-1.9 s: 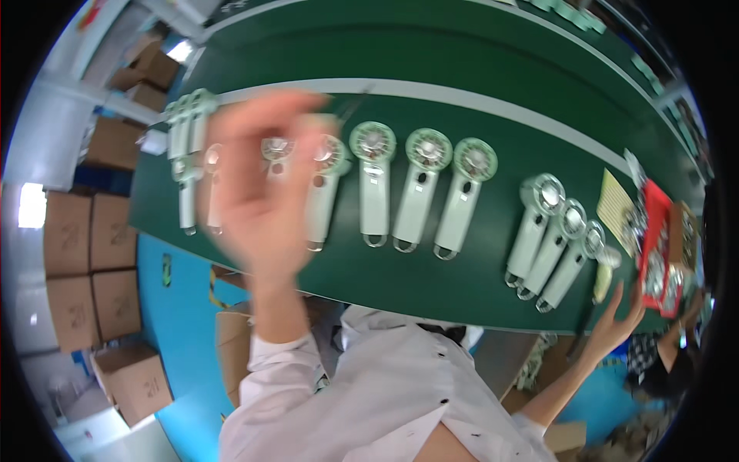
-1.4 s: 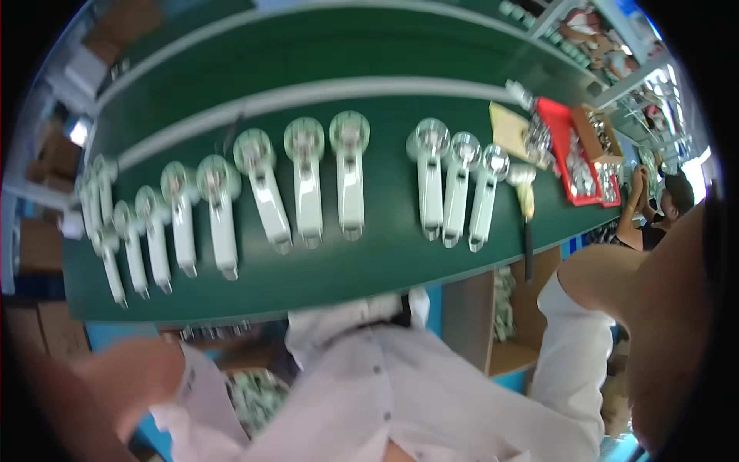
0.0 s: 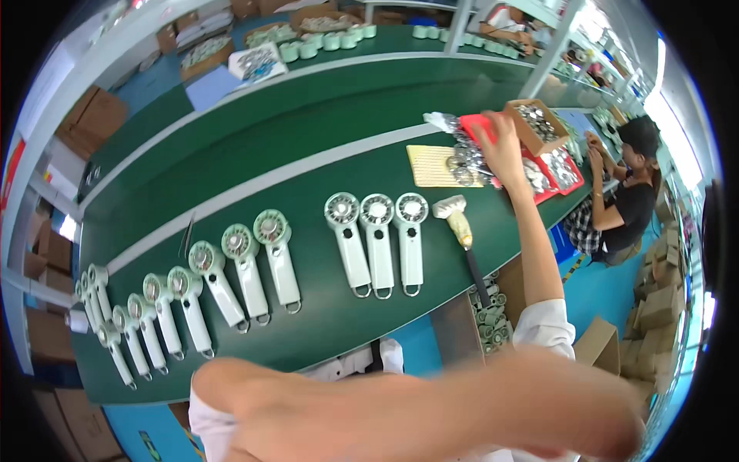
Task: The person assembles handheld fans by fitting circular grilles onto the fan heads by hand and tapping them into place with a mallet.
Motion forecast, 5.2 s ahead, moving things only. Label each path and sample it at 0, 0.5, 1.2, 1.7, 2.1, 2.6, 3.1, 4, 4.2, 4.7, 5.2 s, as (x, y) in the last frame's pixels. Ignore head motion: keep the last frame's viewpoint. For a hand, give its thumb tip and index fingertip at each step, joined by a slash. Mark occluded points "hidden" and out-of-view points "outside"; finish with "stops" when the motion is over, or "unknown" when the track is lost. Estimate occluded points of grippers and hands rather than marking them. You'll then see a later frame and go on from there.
mint green handheld fan: (278, 256) (278, 256) (278, 256) (273, 254) (291, 281) (313, 300) (308, 308) (306, 307) stops
round chrome grille: hidden hidden hidden (436, 163) (414, 183) (321, 272) (332, 316) (330, 310) (321, 275) (307, 282) (310, 284)
yellow sticker sheet: (439, 166) (431, 169) (404, 194) (407, 183) stops
pile of chrome grilles: (466, 163) (455, 163) (415, 181) stops
right hand: (476, 127)/(485, 114) (441, 154)/(460, 140) (415, 173)/(419, 158) (439, 160)/(443, 157) (423, 181)/(423, 178) (330, 262)/(322, 250) (340, 311)/(314, 295) (343, 303)/(315, 288) (328, 270)/(316, 249) (313, 277)/(302, 264) (310, 279)/(305, 266)

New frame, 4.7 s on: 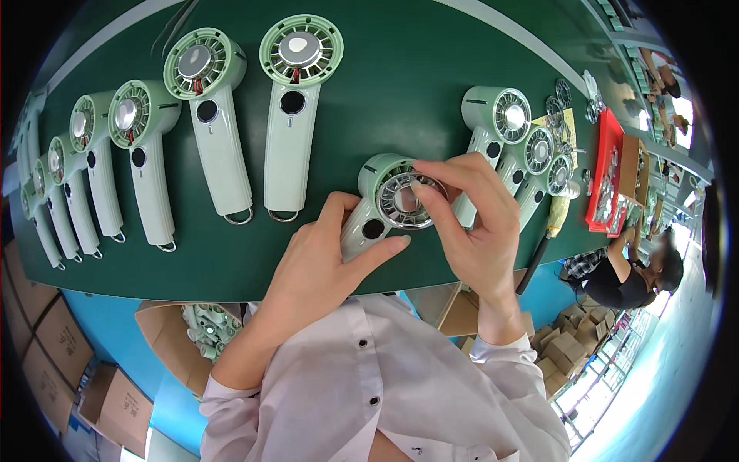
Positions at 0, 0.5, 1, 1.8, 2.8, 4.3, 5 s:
mint green handheld fan: (374, 225) (372, 221) (379, 238) (372, 234) (381, 228) (357, 236) (323, 221)
tape-wrapped mallet: (554, 224) (554, 224) (554, 224) (554, 224) (475, 281) (577, 242) (552, 225)
round chrome grille: (410, 200) (408, 200) (420, 223) (397, 205) (413, 204) (381, 205) (312, 207)
left hand: (403, 241)/(361, 217) (390, 224)/(360, 220) (394, 246)/(369, 230) (388, 228)/(364, 229) (399, 229)/(368, 228) (377, 229)/(359, 230) (328, 236)/(310, 193)
right hand: (420, 193)/(420, 168) (408, 188)/(415, 168) (423, 262)/(436, 163) (570, 228)/(575, 225) (471, 294)/(491, 257) (561, 252)/(554, 248) (478, 254)/(498, 238)

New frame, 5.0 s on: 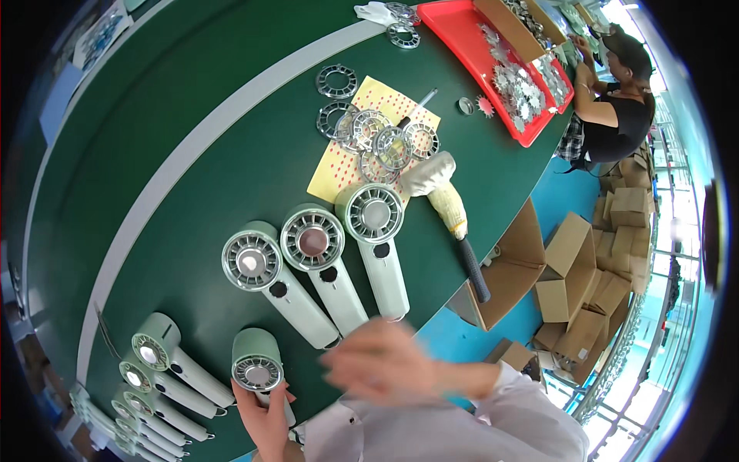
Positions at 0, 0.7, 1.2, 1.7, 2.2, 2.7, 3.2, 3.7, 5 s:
mint green handheld fan: (263, 381) (252, 370) (265, 378) (282, 362) (282, 365) (283, 365) (285, 364) (285, 366) (271, 380)
round chrome grille: (256, 373) (249, 366) (255, 373) (258, 370) (254, 369) (256, 370) (259, 371) (265, 371) (268, 392)
left hand: (277, 383)/(251, 363) (273, 378)/(238, 356) (281, 375)/(258, 360) (301, 362)/(269, 361) (298, 364)/(272, 366) (298, 364)/(269, 363) (299, 364)/(271, 359) (302, 365)/(270, 360) (283, 363)/(254, 340)
right hand: (349, 361)/(345, 347) (255, 374)/(254, 357) (257, 363)/(255, 348) (265, 336)/(272, 324) (264, 334)/(272, 321) (263, 334)/(272, 323) (268, 337)/(281, 329) (276, 336)/(290, 327) (273, 347)/(288, 341)

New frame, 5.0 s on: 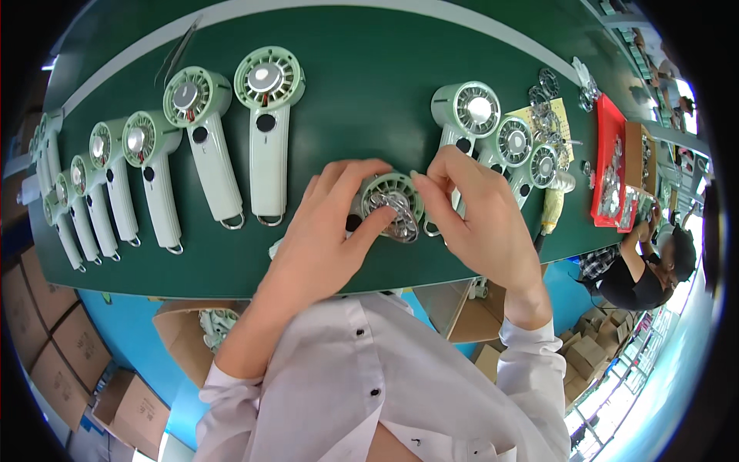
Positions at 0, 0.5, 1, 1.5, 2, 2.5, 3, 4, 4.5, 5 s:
mint green handheld fan: (356, 219) (356, 219) (331, 214) (305, 219) (302, 218) (311, 215) (301, 219) (338, 210) (350, 197) (354, 225)
round chrome grille: (394, 217) (396, 220) (578, 158) (601, 129) (601, 129) (601, 129) (601, 129) (664, 101) hidden hidden
round chrome grille: (546, 146) (546, 146) (546, 146) (546, 146) (625, 190) (630, 206) (624, 204) (667, 138) hidden (660, 174)
left hand: (390, 211)/(384, 168) (366, 235)/(349, 171) (344, 236)/(318, 203) (323, 237)/(292, 198) (312, 230)/(291, 187) (328, 230)/(295, 185) (313, 229)/(289, 187) (352, 221)/(316, 204) (362, 207)/(327, 188) (356, 239)/(329, 205)
right hand: (419, 184)/(441, 189) (398, 227)/(413, 217) (582, 160)/(580, 156) (528, 147)/(554, 133) (622, 238)/(606, 152) (635, 256)/(604, 157) (629, 253)/(595, 155) (656, 123)/(671, 120) unknown

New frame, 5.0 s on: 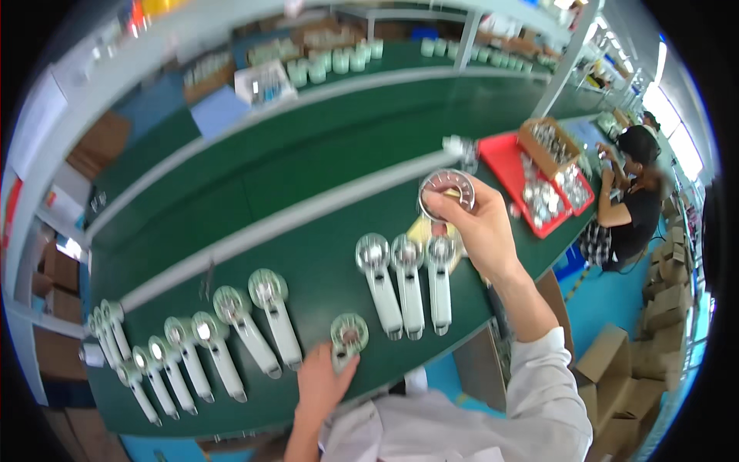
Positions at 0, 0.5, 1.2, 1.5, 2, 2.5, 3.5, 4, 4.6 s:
mint green handheld fan: (344, 350) (329, 348) (329, 348) (329, 348) (329, 348) (340, 352) stops
round chrome grille: (447, 195) (387, 308) (353, 363) (368, 345) (366, 355) (370, 324) (366, 332) (370, 336) (365, 342)
left hand: (356, 361)/(331, 347) (340, 360)/(315, 342) (336, 346)/(332, 331) (320, 353)/(317, 346) (354, 366)/(344, 360) (356, 360)/(333, 349) (351, 346)/(341, 356) (348, 351)/(344, 354) (350, 357)/(343, 359)
right hand: (430, 198)/(425, 189) (378, 310)/(372, 289) (356, 358)/(341, 339) (369, 342)/(359, 322) (367, 356)/(354, 335) (369, 318)/(362, 302) (358, 323)/(353, 315) (371, 351)/(356, 305) (371, 362)/(355, 315)

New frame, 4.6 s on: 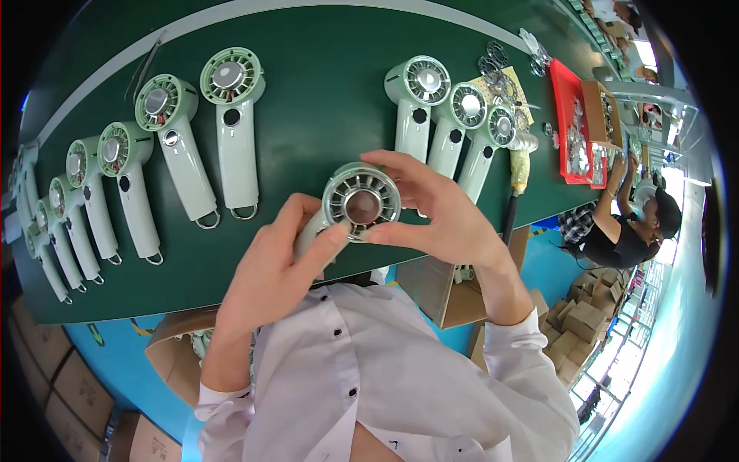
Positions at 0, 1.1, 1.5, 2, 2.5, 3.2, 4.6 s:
mint green handheld fan: (335, 222) (318, 221) (319, 220) (321, 212) (327, 207) stops
tape-wrapped mallet: (518, 185) (518, 185) (518, 185) (523, 180) (541, 204) (455, 252) (448, 212)
round chrome grille: (361, 204) (323, 195) (320, 190) (325, 182) (348, 184) (361, 182) (363, 184)
left hand: (344, 229)/(323, 223) (312, 214)/(303, 207) (315, 209)/(307, 202) (314, 203)/(311, 205) (341, 202)/(319, 212) (351, 207)/(321, 209) (352, 207)/(322, 207)
right hand: (372, 242)/(363, 160) (356, 198)/(334, 158) (349, 195)/(344, 153) (530, 186)/(537, 180) (529, 217)/(522, 217) (446, 264)/(448, 252) (450, 226)/(448, 221)

